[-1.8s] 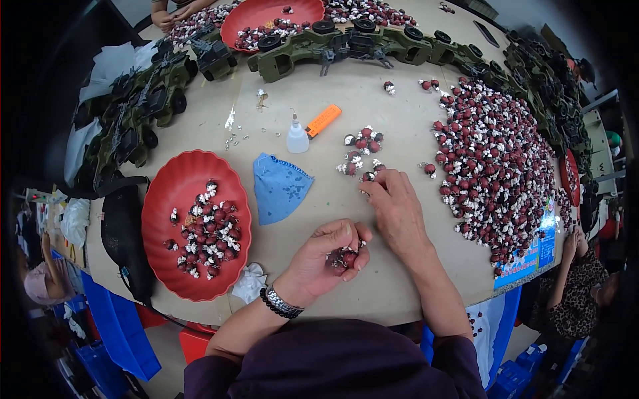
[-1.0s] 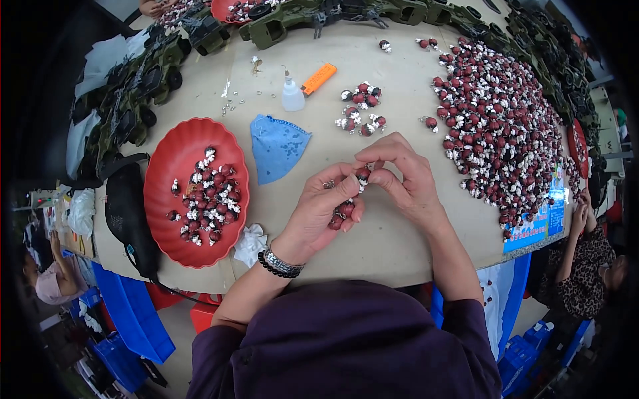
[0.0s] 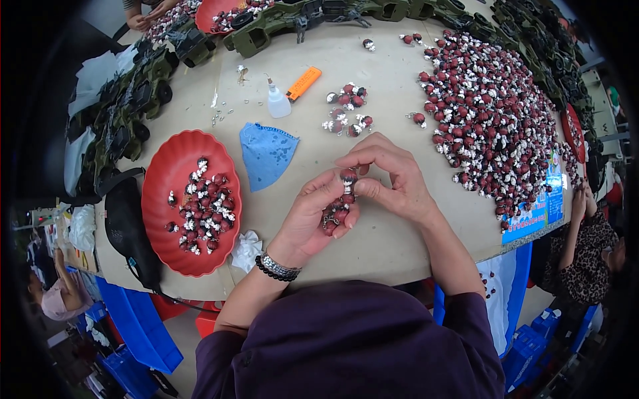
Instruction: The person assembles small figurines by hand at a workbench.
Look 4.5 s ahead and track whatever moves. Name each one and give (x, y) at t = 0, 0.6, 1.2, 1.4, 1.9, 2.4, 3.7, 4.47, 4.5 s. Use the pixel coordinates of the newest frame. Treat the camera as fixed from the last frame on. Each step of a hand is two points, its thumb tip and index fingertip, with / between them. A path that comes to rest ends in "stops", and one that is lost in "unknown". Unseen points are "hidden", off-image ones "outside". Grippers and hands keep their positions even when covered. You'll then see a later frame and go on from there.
handful of red and white figurines: (335, 213) (337, 207) (335, 212) (333, 208) (336, 217) (337, 216) (351, 229) (340, 217) (340, 217)
small red and white figurine: (364, 121) (364, 121) (371, 135) (366, 153) (360, 178) (357, 176) hidden hidden hidden
small red and white figurine: (355, 130) (355, 130) (355, 130) (355, 130) (355, 130) (355, 130) hidden (358, 181) (357, 181)
left hand: (337, 175)/(355, 180) (326, 173)/(359, 182) (318, 186)/(339, 191) (320, 179)/(345, 184) (349, 183)/(355, 182) (348, 181)/(354, 183) (346, 207)/(376, 221) (344, 181)/(359, 184) (345, 180)/(359, 184)
right hand: (351, 190)/(345, 163) (369, 170)/(358, 144) (376, 143)/(371, 127) (372, 150)/(364, 143) (369, 172)/(355, 172) (364, 170)/(350, 170) (365, 153)/(344, 130) (362, 192)/(356, 164) (361, 195)/(355, 166)

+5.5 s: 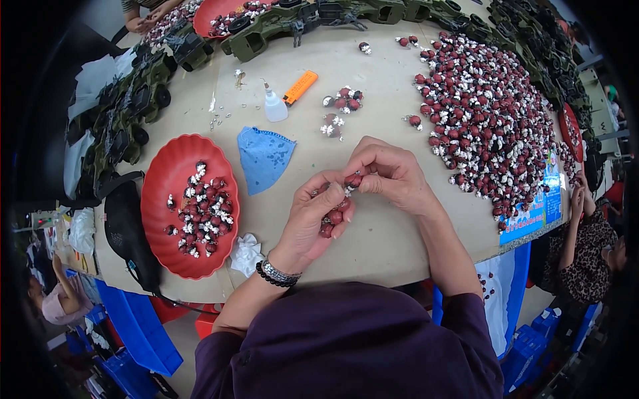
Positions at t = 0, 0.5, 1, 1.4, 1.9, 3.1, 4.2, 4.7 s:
red scalloped plastic bowl: (190, 206) (190, 206) (190, 206) (190, 206) (194, 201) (485, 393) outside (526, 288)
handful of red and white figurines: (332, 217) (343, 220) (325, 221) (188, 222) hidden hidden hidden hidden
small red and white figurine: (352, 183) (361, 184) (363, 162) hidden hidden hidden hidden hidden
left hand: (337, 183)/(346, 182) (348, 185)/(359, 188) (334, 182)/(341, 172) (204, 214)/(188, 203) (202, 212)/(192, 188) (437, 343)/(446, 347) (421, 318)/(437, 328) (370, 316)/(378, 315)
right hand: (356, 188)/(348, 174) (363, 189)/(352, 177) (373, 163)/(363, 136) (297, 204)/(285, 178) (223, 185)/(235, 175) outside outside (517, 330)/(539, 313)

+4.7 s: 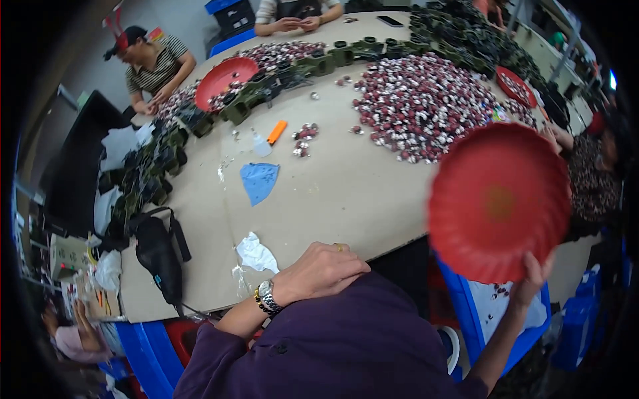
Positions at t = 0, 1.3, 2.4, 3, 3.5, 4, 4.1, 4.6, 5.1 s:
red scalloped plastic bowl: (498, 202) (208, 224) stops
small red and white figurine: hidden hidden hidden (305, 192) (307, 194) (292, 191) (292, 191) (273, 202) hidden
small red and white figurine: hidden hidden hidden hidden hidden hidden hidden (328, 173) (314, 172)
left hand: (357, 275)/(363, 271) (275, 259)/(271, 243) (304, 196)/(300, 186) (294, 187)/(311, 185) (303, 194)/(307, 184) (284, 187)/(297, 181) (283, 188)/(296, 181) (260, 183)/(277, 188) (293, 188)/(297, 184)
right hand: (527, 256)/(544, 233) (290, 156)/(290, 138) (320, 166)/(319, 165) (310, 200)/(293, 179) (312, 201)/(297, 182) (333, 169)/(333, 165) (339, 169)/(336, 164) (339, 171)/(329, 167) (321, 179)/(307, 167)

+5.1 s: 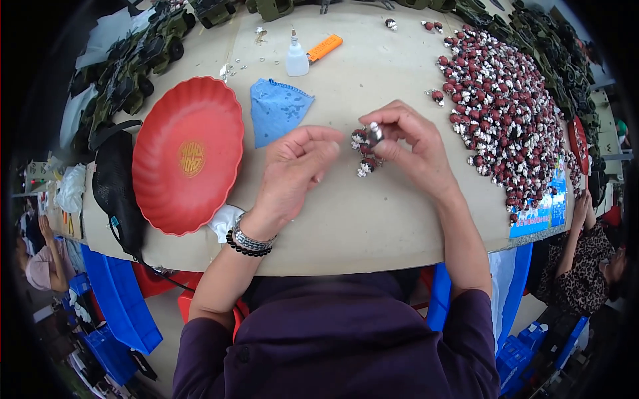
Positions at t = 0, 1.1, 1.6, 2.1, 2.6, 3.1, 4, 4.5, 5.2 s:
handful of red and white figurines: hidden hidden hidden (298, 149) (309, 181) (311, 176) (314, 168) (327, 185) (327, 186)
small red and white figurine: (373, 134) (358, 164) (354, 158) hidden hidden hidden hidden hidden hidden
small red and white figurine: hidden hidden (378, 128) (378, 128) (382, 122) (357, 156) hidden hidden hidden
small red and white figurine: hidden hidden hidden (380, 155) (380, 155) (379, 151) (378, 145) (359, 158) (357, 157)
left hand: (335, 145)/(340, 139) (343, 153)/(350, 153) (343, 154)/(348, 147) (296, 127)/(313, 124) (322, 141)/(341, 136) (351, 156)/(356, 156) (315, 130)/(335, 140) (346, 153)/(358, 151) (346, 151)/(360, 139)
right hand: (379, 147)/(367, 123) (353, 182)/(368, 156) (354, 177)/(369, 165) (413, 130)/(410, 118) (385, 135)/(378, 117) (355, 179)/(353, 142) (387, 158)/(382, 138) (355, 177)/(369, 156) (354, 167)/(358, 142)

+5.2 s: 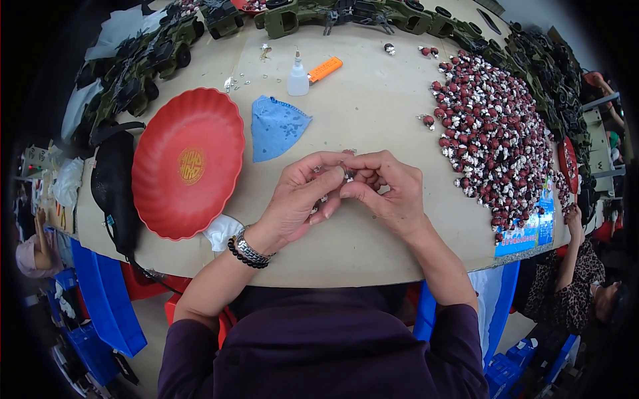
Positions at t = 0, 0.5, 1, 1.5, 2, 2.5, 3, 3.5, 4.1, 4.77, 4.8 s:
handful of red and white figurines: (319, 201) (315, 199) (299, 195) (317, 208) (318, 207) (319, 206) (320, 205) (315, 208) (293, 186) (320, 209) (320, 207)
small red and white figurine: (357, 186) (357, 186) (357, 195) (353, 183) (347, 190) (347, 183) (348, 177) (344, 176) (313, 172) hidden hidden
left hand: (339, 169)/(352, 159) (328, 162)/(344, 160) (279, 160)/(310, 181) (335, 174)/(348, 173) (341, 178)/(349, 181) (342, 182)/(350, 180) (340, 171)/(353, 168) (337, 170)/(349, 171) (272, 147)/(302, 167) (340, 173)/(352, 178) (339, 172)/(351, 178)
right hand: (345, 185)/(350, 162) (356, 179)/(363, 157) (361, 203)/(353, 184) (356, 183)/(346, 164) (347, 196)/(351, 170) (345, 193)/(343, 173) (343, 186)/(342, 159) (342, 193)/(344, 157) (359, 178)/(358, 161) (353, 180)/(340, 164) (352, 178)/(340, 164)

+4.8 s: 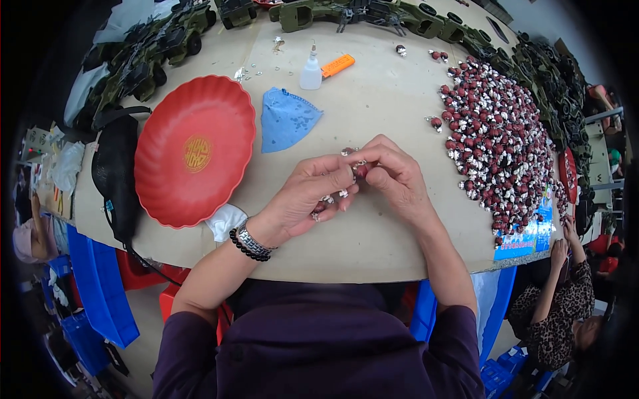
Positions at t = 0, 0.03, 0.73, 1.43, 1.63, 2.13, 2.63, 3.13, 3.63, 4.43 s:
handful of red and white figurines: (327, 202) (328, 201) (327, 204) (318, 183) (309, 170) (319, 192) (333, 205) (332, 205) (329, 204) (195, 175)
small red and white figurine: (347, 153) (347, 153) (347, 153) (347, 153) (353, 154) (368, 159) (360, 173) (359, 171) (354, 170) (200, 126)
left hand: (350, 168)/(360, 174) (349, 166)/(359, 174) (348, 167)/(359, 176) (316, 142)/(345, 162) (288, 129)/(328, 144) (329, 147)/(340, 164) (353, 171)/(357, 178) (352, 170)/(359, 174) (344, 164)/(359, 174) (184, 133)/(204, 128)
right hand: (362, 175)/(350, 159) (362, 174)/(350, 159) (363, 172)/(357, 164) (380, 157)/(365, 143) (366, 165)/(348, 147) (376, 161)/(368, 146) (364, 172)/(360, 158) (363, 172)/(361, 157) (366, 175)/(362, 150) (367, 159)/(376, 111)

